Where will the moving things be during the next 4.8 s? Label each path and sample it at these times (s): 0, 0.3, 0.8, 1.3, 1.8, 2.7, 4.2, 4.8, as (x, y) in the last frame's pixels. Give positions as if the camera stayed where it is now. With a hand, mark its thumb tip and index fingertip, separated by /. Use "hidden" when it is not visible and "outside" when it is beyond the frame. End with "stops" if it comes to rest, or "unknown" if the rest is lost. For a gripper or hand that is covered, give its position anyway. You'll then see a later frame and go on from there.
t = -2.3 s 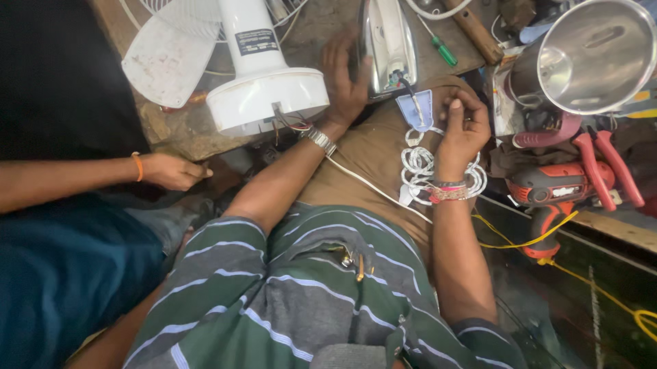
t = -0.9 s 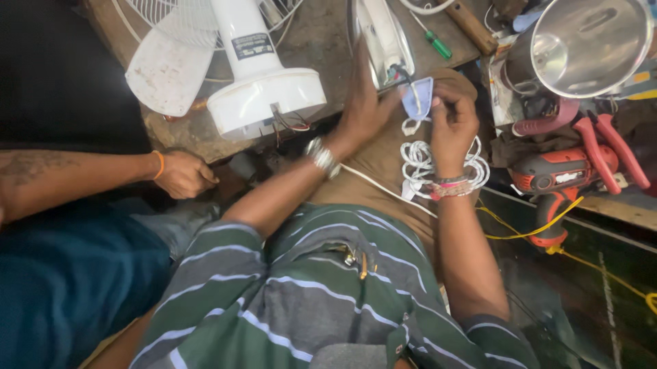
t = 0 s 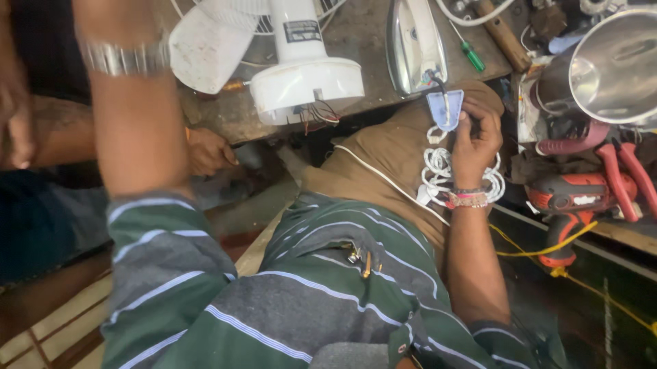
white and chrome clothes iron: (416, 43) (416, 43) (416, 43) (416, 43) (420, 57) (383, 48) (426, 48) (424, 46)
light blue plastic iron cover: (445, 109) (442, 110) (444, 114) (448, 114) (437, 111) (415, 106) (432, 112) (432, 106)
steel mixer jar with maroon handle: (611, 72) (611, 72) (611, 72) (611, 72) (611, 72) (611, 72) (611, 72) (652, 181)
left hand: (166, 41)/outside (186, 34)/outside (359, 50)/(369, 29) (425, 110)/(417, 71) (428, 86)/(413, 37) (396, 94)/(392, 64) (427, 86)/(427, 59) (428, 84)/(427, 51)
right hand: (461, 112)/(462, 107) (460, 113)/(462, 108) (467, 121)/(470, 114) (474, 113)/(479, 107) (442, 95)/(447, 82) (504, 91)/(508, 84) (474, 74)/(499, 55) (638, 180)/(632, 177)

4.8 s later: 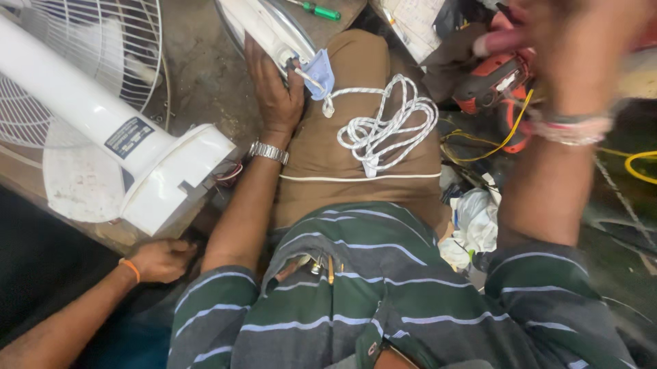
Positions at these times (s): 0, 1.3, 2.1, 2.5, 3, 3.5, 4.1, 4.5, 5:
white and chrome clothes iron: (265, 31) (260, 24) (267, 26) (290, 40) (277, 50) (279, 41) (275, 58) (275, 55) (272, 52)
light blue plastic iron cover: (318, 74) (316, 73) (320, 70) (323, 59) (316, 72) (310, 72) (323, 81) stops
steel mixer jar with maroon handle: (508, 39) hidden hidden (527, 10) stops
left hand: (293, 64)/(266, 39) (293, 64)/(265, 40) (294, 63)/(270, 38) (294, 54)/(271, 32) (288, 63)/(270, 46) (291, 56)/(265, 39) (298, 78)/(288, 68) (297, 74)/(289, 66) (293, 73)/(285, 68)

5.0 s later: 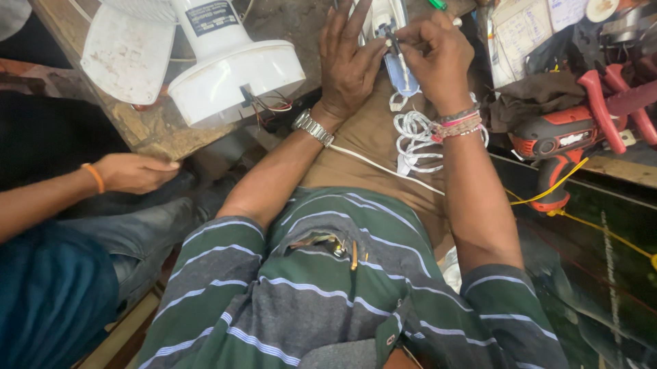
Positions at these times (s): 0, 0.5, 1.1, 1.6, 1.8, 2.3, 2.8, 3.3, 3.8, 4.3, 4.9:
light blue plastic iron cover: (401, 74) (399, 75) (392, 75) (385, 76) (384, 76) (384, 74) (387, 74) stops
white braided power cord: (420, 136) (423, 135) (422, 134) (437, 129) (440, 129) (436, 130) (425, 131) (420, 137) (421, 136) (417, 139) (423, 136)
left hand: (385, 47)/(380, 39) (381, 52)/(363, 8) (377, 45)/(361, 5) (375, 42)/(362, 8) (375, 41)/(370, 9) (373, 46)/(379, 25) (372, 46)/(377, 23) (371, 47)/(376, 28) stops
right hand: (402, 48)/(403, 33) (403, 43)/(407, 36) (400, 39)/(404, 35) (392, 42)/(396, 31) (392, 42)/(395, 33) (394, 42)/(396, 36) (394, 42)/(401, 34) stops

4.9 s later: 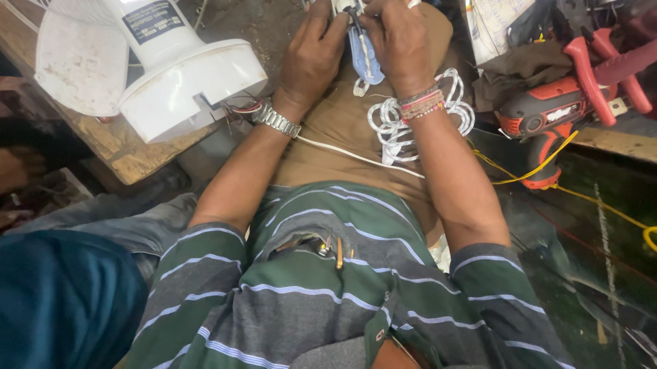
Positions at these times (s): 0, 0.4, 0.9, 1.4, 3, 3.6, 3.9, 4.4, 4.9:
white and chrome clothes iron: (345, 7) (345, 5) (347, 6) (348, 4) (337, 15) (341, 15) (343, 17) (334, 19) (340, 12)
left hand: (342, 33)/(345, 13) (341, 31)/(345, 9) (343, 30)/(345, 9) (343, 30)/(347, 9) (345, 21)/outside (347, 26)/outside (346, 25)/(337, 3) (343, 19)/(330, 3) (344, 18)/outside

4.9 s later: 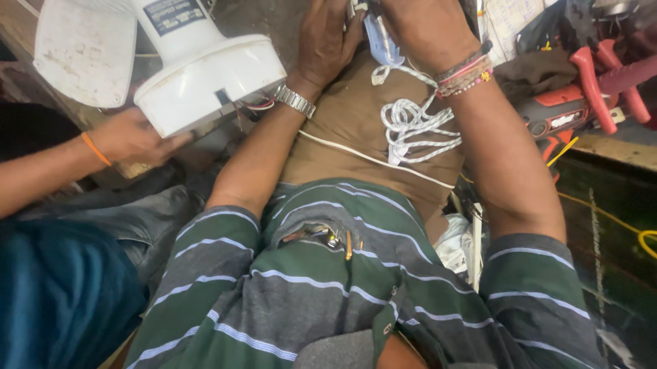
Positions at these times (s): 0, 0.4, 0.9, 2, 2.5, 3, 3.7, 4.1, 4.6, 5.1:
white and chrome clothes iron: (357, 7) (360, 5) (375, 3) (374, 1) (376, 0) (370, 1) (363, 11) (364, 9) (362, 9) (358, 10)
green-handled screwdriver: hidden hidden hidden hidden hidden (436, 6) (405, 41) (402, 38) (400, 25) (392, 23)
right hand: (388, 16)/(386, 3) (382, 13)/(377, 2) (389, 17)/outside (378, 13)/(394, 4) outside (426, 5)/outside (402, 50)/(412, 42) (410, 31)/(419, 29) (405, 27)/(410, 26) (393, 29)/(404, 27)

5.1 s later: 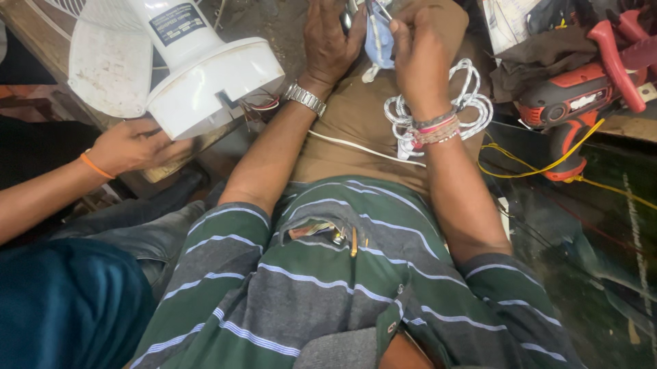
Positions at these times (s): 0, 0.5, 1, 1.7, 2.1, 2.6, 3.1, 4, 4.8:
green-handled screwdriver: (390, 18) (393, 18) (399, 24) (397, 16) (406, 21) (408, 23) (410, 31) (408, 22) (406, 26)
right hand: (392, 24)/(403, 21) (397, 13)/(401, 17) (398, 13)/(398, 17) (391, 24)/(399, 12) (389, 17)/(403, 5) (394, 11)/(404, 7) (397, 12)/(404, 7) (396, 2)/(406, 8) (396, 20)/(412, 9)

